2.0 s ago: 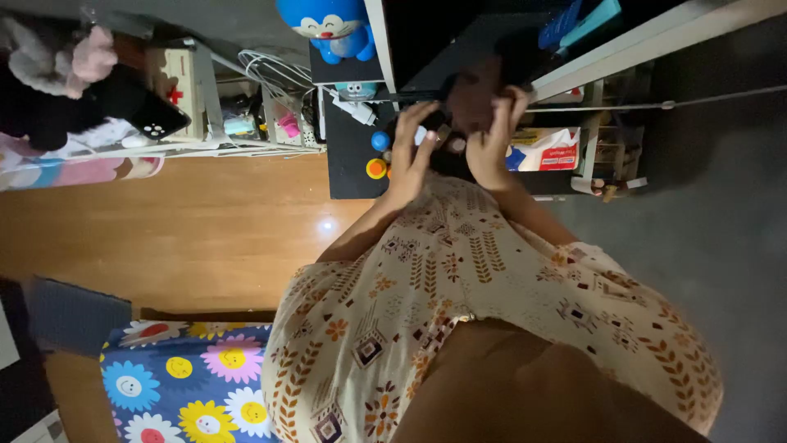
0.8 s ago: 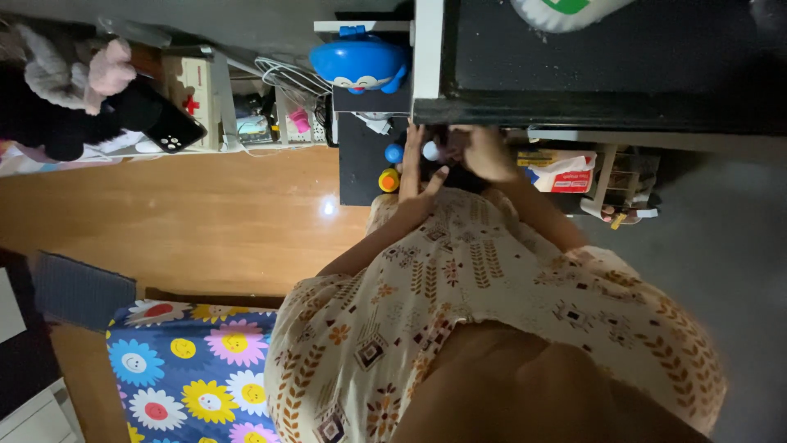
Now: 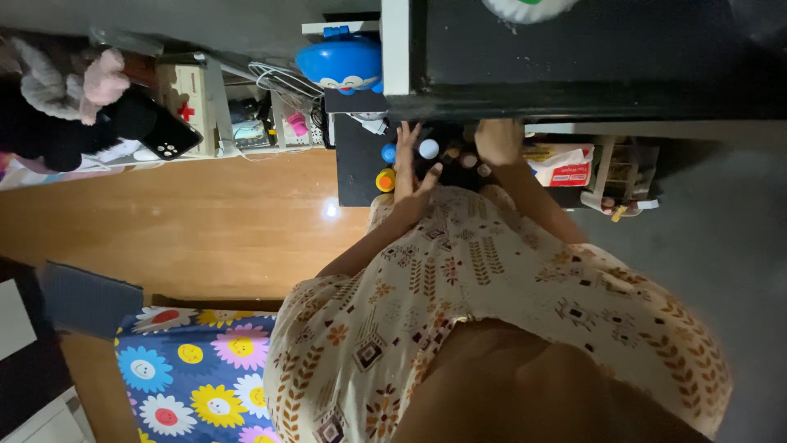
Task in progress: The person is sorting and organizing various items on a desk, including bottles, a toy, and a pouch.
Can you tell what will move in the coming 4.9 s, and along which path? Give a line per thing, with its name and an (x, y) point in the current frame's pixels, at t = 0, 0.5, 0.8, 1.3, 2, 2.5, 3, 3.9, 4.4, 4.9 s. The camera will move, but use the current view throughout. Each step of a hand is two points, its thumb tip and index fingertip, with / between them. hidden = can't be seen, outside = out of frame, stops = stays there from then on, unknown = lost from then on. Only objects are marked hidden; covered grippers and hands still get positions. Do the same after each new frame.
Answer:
brown cloth: (450, 135) (449, 131) (451, 118) (452, 104) (436, 116) (432, 116) (434, 120) (442, 71) (444, 67) (460, 106)
blue Doraemon toy lamp: (342, 65) (342, 65) (342, 65) (342, 65) (342, 65) (342, 65) (391, 1) (317, 107) (347, 109) (344, 115)
left hand: (440, 164)/(418, 125) (438, 168)/(421, 133) (438, 165)/(422, 129) (424, 163)/(397, 134) (434, 169)/(405, 148) (384, 108)/(345, 83) (429, 41)/outside (349, 137)/(337, 118) (374, 141)/(365, 121) (374, 140)/(359, 103)
right hand: (484, 117)/(483, 107) (449, 128)/(444, 98) (440, 135)/(435, 123) (464, 124)/(448, 100) (466, 130)/(431, 117) (446, 129)/(462, 143) (437, 141)/(446, 124) (429, 96)/(406, 62) (455, 92)/(456, 48) (438, 138)/(439, 108)

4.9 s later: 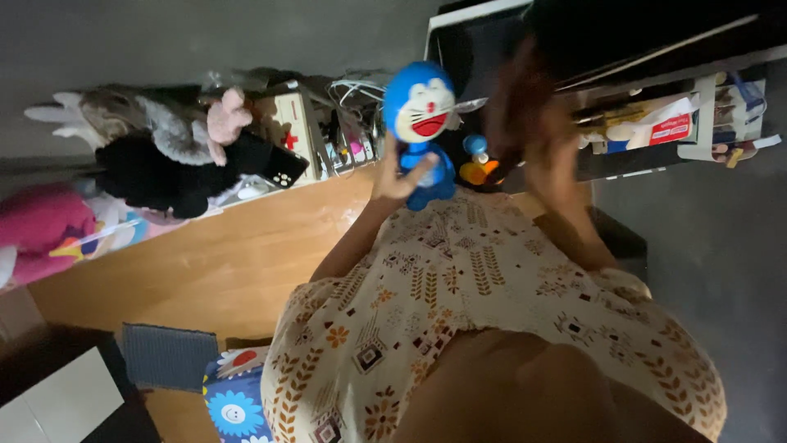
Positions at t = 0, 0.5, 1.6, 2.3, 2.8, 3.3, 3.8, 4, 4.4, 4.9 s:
brown cloth: (519, 98) (446, 63) (458, 27) (418, 147) (425, 144) (409, 141) (402, 150) (400, 185) (424, 165) (437, 160)
blue Doraemon toy lamp: (422, 129) (427, 148) (366, 153) (359, 142) (357, 142) (362, 124) (362, 120) (355, 117) (348, 128) (353, 124)
left hand: (426, 150)/(406, 116) (446, 187)/(414, 124) (411, 188)/(381, 134) (338, 182)/(358, 120) (353, 194)/(363, 127) (370, 141)/(352, 117) (367, 130)/(375, 117) (353, 127)/(367, 111) (364, 132)/(362, 120) (364, 136)/(363, 136)
right hand: (498, 136)/(494, 105) (457, 91)/(448, 91) (437, 55)/(434, 42) (429, 149)/(406, 134) (430, 138)/(407, 130) (394, 152)/(393, 120) (395, 183)/(391, 158) (389, 192)/(381, 193) (418, 197)/(414, 178) (420, 143)/(413, 141)

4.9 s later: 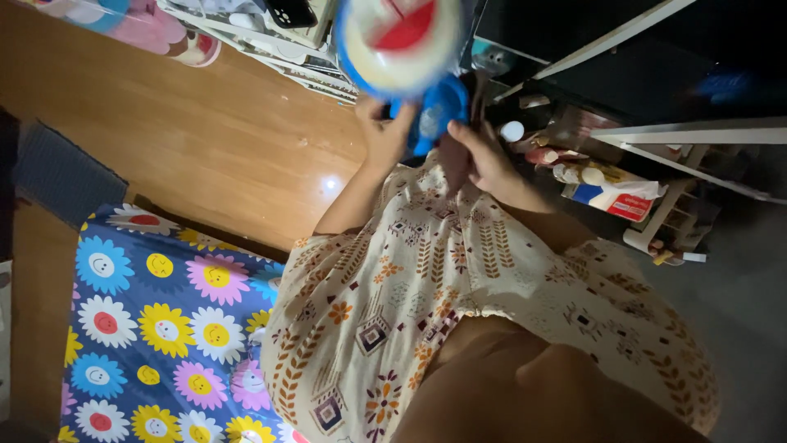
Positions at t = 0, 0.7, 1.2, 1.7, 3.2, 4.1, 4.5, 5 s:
brown cloth: (460, 150) (515, 97) (440, 150) (518, 157) (538, 156) (522, 151) (513, 94) (490, 128)
blue Doraemon toy lamp: (413, 71) (442, 95) (432, 98) (483, 68) (580, 33) stops
small teal Doraemon clock: (492, 58) (492, 58) (492, 58) hidden hidden (487, 155) (496, 132) (509, 160)
left hand: (413, 89)/(410, 88) (426, 114)/(425, 95) (410, 106)/(436, 102) (480, 89)/(473, 49) (478, 116)/(473, 88) (496, 173)/(494, 125) (499, 153)/(479, 114) (497, 191)/(486, 145)
right hand: (456, 126)/(447, 119) (495, 102)/(512, 63) (435, 160)/(440, 140) (510, 154)/(526, 134) (537, 158)/(529, 147) (494, 185)/(508, 150) (527, 120)/(509, 101) (514, 130)/(493, 129)

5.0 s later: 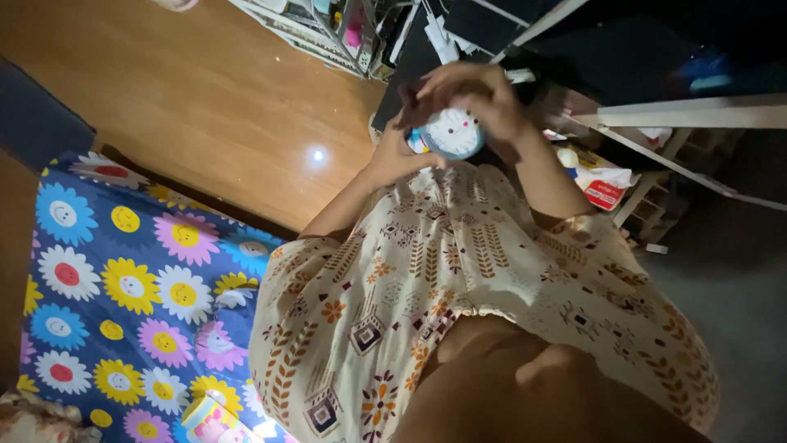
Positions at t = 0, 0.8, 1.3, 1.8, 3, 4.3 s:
brown cloth: (430, 96) (457, 89) (397, 92) hidden hidden (456, 94)
small teal Doraemon clock: (450, 133) (400, 72) (330, 39) outside outside outside
left hand: (444, 167)/(438, 116) (423, 118)/(372, 77) (365, 90)/(352, 64) (392, 18)/outside (415, 14)/outside (450, 13)/outside
right hand: (453, 100)/(435, 97) (442, 93)/(447, 79) (397, 91)/(400, 78) (439, 40)/outside outside (468, 88)/(470, 61)

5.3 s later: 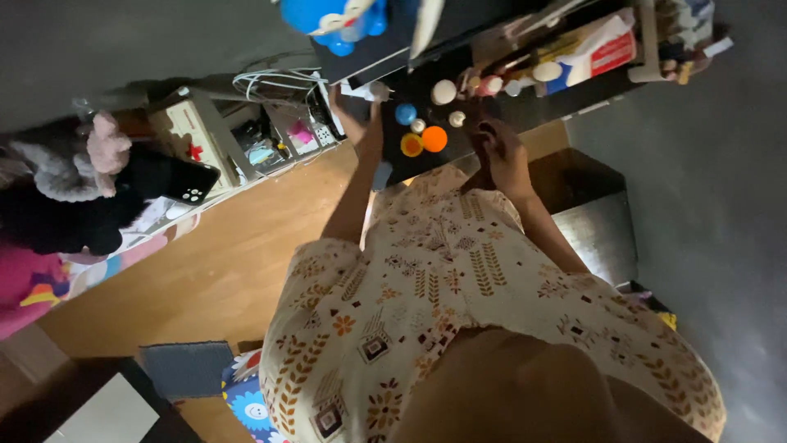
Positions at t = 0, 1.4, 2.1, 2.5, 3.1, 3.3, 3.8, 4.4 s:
brown cloth: (484, 145) (547, 99) (516, 89) (514, 91) (530, 58) (439, 81) (438, 107) (475, 108)
yellow Citra lotion bottle: (541, 71) (503, 128) (492, 141) (484, 98) (467, 105) (448, 137) (423, 100) (406, 118)
left hand: (377, 98)/(333, 85) (475, 156)/(453, 114) (476, 165)/(428, 143) (467, 133)/(423, 112) (455, 122)/(451, 93) (410, 130)/(433, 98) (386, 141)/(426, 102) (428, 124)/(432, 109)
right hand: (488, 142)/(487, 119) (527, 107)/(535, 73) (500, 111)/(501, 86) (483, 118)/(475, 105) (510, 72)/(517, 59) (455, 98)/(427, 79) (456, 136)/(429, 131) (468, 140)/(464, 99)

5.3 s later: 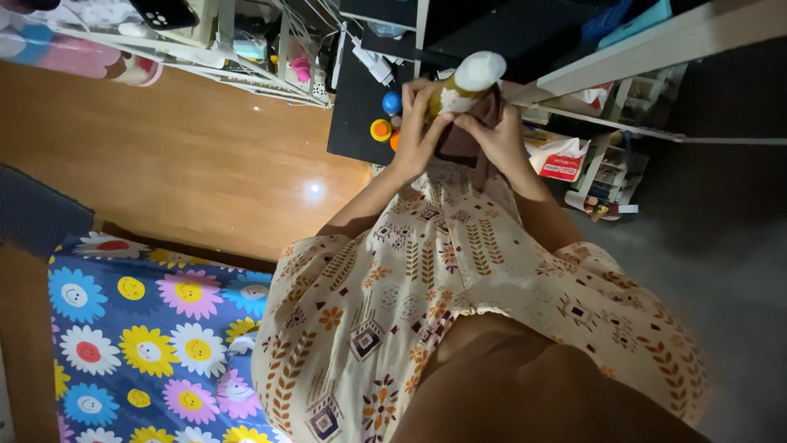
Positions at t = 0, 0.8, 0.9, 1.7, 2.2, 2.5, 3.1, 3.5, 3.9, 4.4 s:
brown cloth: (473, 133) (480, 81) (478, 84) (474, 83) (430, 130) (403, 127) (387, 129) (439, 112) (452, 88) (465, 81)
yellow bottle with orange cap: (381, 129) (381, 129) (381, 129) (381, 129) (381, 129) (381, 129) (308, 122) (260, 139) (357, 190) (254, 256)
left hand: (450, 116)/(443, 87) (460, 123)/(448, 76) (459, 122)/(447, 76) (436, 123)/(425, 82) (368, 145)/(353, 126) (372, 160)/(351, 135) (370, 164)/(345, 143) (399, 161)/(385, 127) (438, 186)/(435, 144) (427, 146)/(397, 113)
right hand: (452, 122)/(465, 100) (480, 45)/(486, 40) (479, 42)/(485, 35) (486, 38)/(532, 9) (440, 117)/(425, 103) (392, 133)/(394, 114) (386, 135)/(383, 113) (416, 125)/(422, 109) (489, 117)/(491, 96) (441, 120)/(473, 97)

